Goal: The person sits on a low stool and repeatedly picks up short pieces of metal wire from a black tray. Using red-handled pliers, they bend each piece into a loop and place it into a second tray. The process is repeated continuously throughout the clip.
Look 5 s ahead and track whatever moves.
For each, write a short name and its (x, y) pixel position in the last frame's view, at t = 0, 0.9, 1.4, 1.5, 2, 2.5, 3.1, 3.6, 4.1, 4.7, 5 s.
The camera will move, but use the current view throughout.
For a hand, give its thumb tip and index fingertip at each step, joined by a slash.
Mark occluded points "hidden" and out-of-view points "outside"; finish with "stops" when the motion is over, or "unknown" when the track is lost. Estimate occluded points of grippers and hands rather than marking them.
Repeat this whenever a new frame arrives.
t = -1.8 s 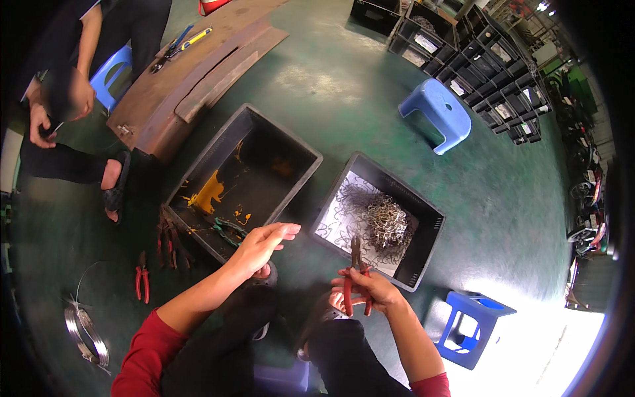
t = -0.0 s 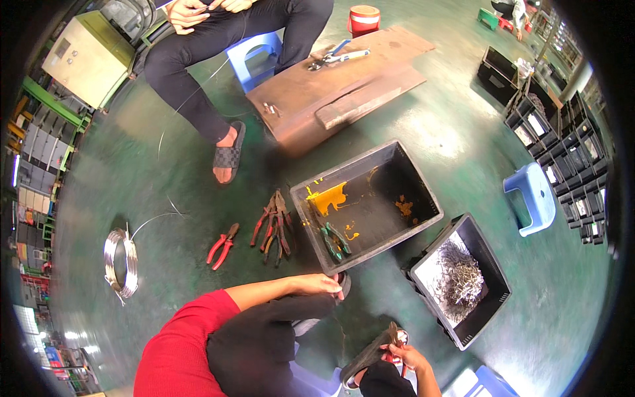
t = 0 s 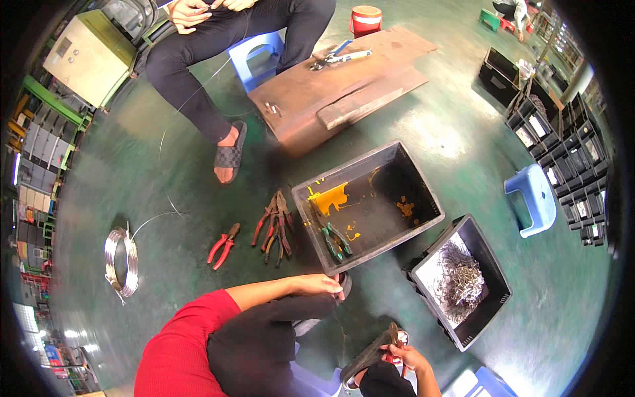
right hand: (390, 346)/(382, 348) (392, 340)/(384, 343) (394, 337)/(385, 343) (395, 337)/(386, 343) (397, 335)/(387, 342) (398, 334)/(388, 342) (397, 335)/(388, 341) (397, 334)/(388, 342) (398, 334)/(389, 341) (395, 334)/(385, 340) (392, 334)/(381, 341)

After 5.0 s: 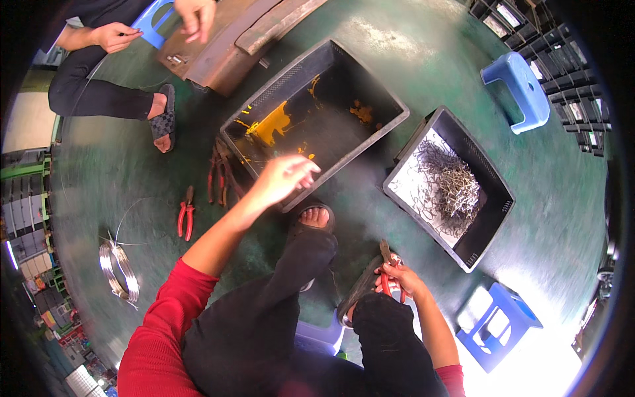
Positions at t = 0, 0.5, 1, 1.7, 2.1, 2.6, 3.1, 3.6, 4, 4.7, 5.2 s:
red-handled pliers: (390, 269) (389, 270) (390, 270) (388, 270) (387, 271) (385, 242) (384, 238) (393, 240) (402, 242) (398, 253) (397, 258)
short hooked wire piece: hidden hidden hidden (333, 129) (334, 131) (353, 153) (374, 179) (370, 190) (378, 205) (379, 217) (379, 225)
left hand: (311, 168)/(317, 173) (284, 137)/(286, 135) (317, 132)/(320, 128) (314, 124)/(314, 119) (334, 131)/(328, 127) (344, 147)/(352, 141) (362, 173)/(369, 168) (356, 171)/(366, 157) (368, 203)/(373, 204) (365, 210)/(383, 215) (366, 219)/(380, 223)
right hand: (385, 265)/(377, 273) (385, 266)/(377, 274) (385, 266)/(378, 274) (384, 266)/(376, 273) (382, 267)/(376, 275) (377, 253)/(380, 246) (373, 252)/(372, 245) (383, 255)/(385, 244) (395, 254)/(400, 240) (390, 266)/(388, 253) (388, 272)/(383, 262)

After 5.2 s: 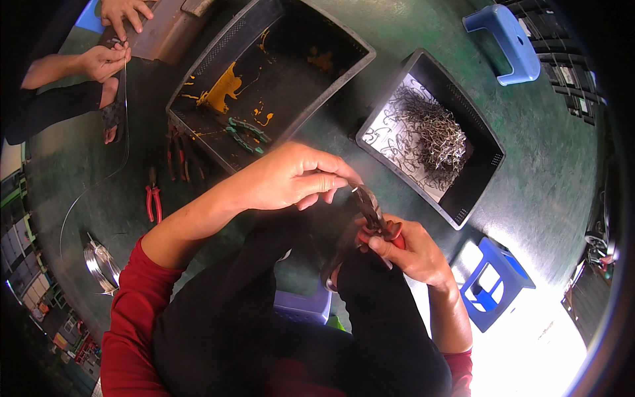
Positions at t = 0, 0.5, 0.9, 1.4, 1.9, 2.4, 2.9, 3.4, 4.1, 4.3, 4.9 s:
red-handled pliers: (378, 222) (382, 231) (380, 233) (381, 227) (382, 219) (385, 213) (371, 228) (384, 214) (385, 209) (385, 211) (388, 226)
short hooked wire piece: (354, 187) (357, 201) (354, 205) (356, 201) (354, 191) (356, 183) (355, 152) (351, 168) (358, 165) (362, 165) (359, 172)
left hand: (337, 182)/(355, 185) (337, 201)/(348, 201) (335, 206)/(343, 207) (340, 203)/(347, 205) (341, 196)/(349, 197) (346, 188)/(349, 191) (351, 159)/(365, 162) (338, 141)/(350, 162) (352, 170)/(349, 175) (356, 179)/(357, 175) (352, 186)/(359, 174)
right hand: (369, 241)/(362, 227) (367, 250)/(366, 241) (365, 247)/(371, 245) (365, 240)/(377, 234) (368, 229)/(379, 222) (373, 225)/(379, 216) (370, 231)/(340, 245) (373, 224)/(382, 217) (376, 216)/(385, 207) (372, 223)/(381, 220) (376, 234)/(374, 252)

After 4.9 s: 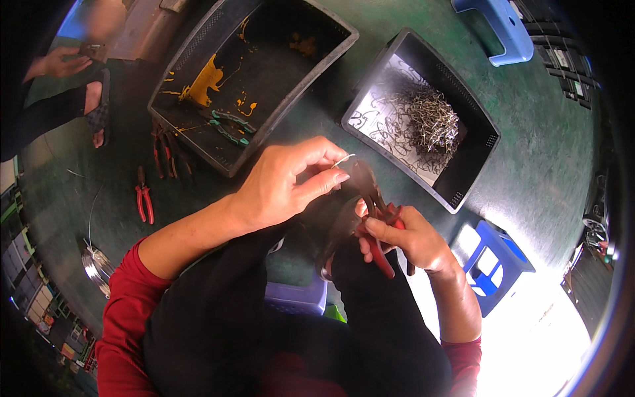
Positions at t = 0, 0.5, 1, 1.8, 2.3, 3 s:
short hooked wire piece: (344, 158) (347, 162) (344, 160) (348, 173) stops
left hand: (337, 173)/(344, 160) (340, 169)/(343, 173) (336, 165)/(344, 167) (338, 177)/(347, 180) stops
right hand: (366, 222)/(365, 240) (373, 214)/(384, 216) (368, 220)/(374, 217) (365, 219)/(371, 220) (362, 214)/(374, 212) (367, 214)/(376, 208)

